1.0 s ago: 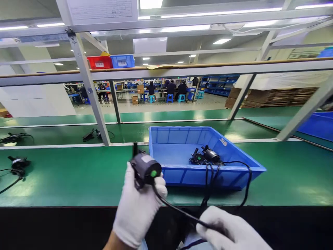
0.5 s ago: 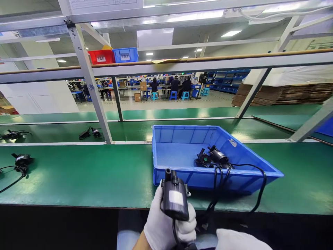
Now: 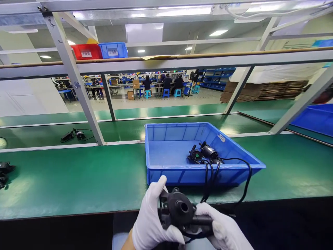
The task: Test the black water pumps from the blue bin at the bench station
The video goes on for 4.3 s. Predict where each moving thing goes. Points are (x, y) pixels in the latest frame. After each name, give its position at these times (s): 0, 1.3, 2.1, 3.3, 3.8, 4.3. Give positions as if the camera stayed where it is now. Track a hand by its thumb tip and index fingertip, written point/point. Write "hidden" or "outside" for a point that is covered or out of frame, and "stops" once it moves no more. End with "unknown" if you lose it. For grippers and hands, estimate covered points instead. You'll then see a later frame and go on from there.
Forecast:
black water pump with power cord: (180, 208) (176, 210) (172, 210) (199, 3) (146, 94) (140, 128)
left hand: outside/(162, 176) outside/(159, 175) outside/(143, 182) (123, 191)/(144, 216) (125, 116)/(124, 114) (133, 139)/(131, 138)
right hand: (211, 224)/(190, 228) (206, 223)/(187, 229) (197, 234)/(181, 226) unknown

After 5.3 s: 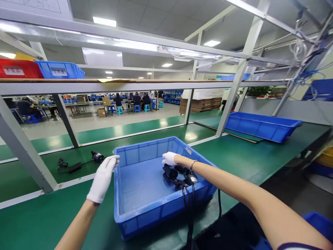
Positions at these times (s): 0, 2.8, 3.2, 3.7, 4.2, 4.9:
black water pump with power cord: (171, 172) outside outside outside outside outside
left hand: (116, 156)/(119, 157) outside outside/(110, 249) outside/(117, 229) outside/(119, 233) outside/(123, 228)
right hand: (161, 161)/(163, 158) outside outside outside outside outside

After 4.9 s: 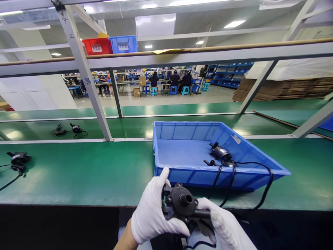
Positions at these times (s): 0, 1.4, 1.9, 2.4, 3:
black water pump with power cord: (182, 203) outside (171, 86) (150, 122) (152, 117)
left hand: (192, 246)/(165, 168) (161, 191)/(177, 225) unknown

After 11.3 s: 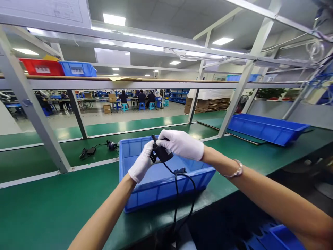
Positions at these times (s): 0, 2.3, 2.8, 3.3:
black water pump with power cord: (162, 151) (152, 241) (153, 246) (149, 242)
left hand: (152, 142)/(157, 142) outside/(130, 204) outside/(128, 207) outside/(131, 204)

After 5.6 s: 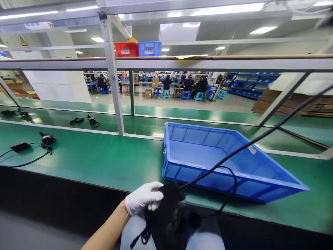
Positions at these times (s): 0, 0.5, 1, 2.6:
black water pump with power cord: hidden (203, 87) (168, 124) (166, 120)
black water pump with power cord: hidden (212, 165) hidden (226, 131)
left hand: (167, 190)/(168, 195) (153, 114)/(155, 111) (154, 132)/(153, 130) (222, 123)/(229, 128)

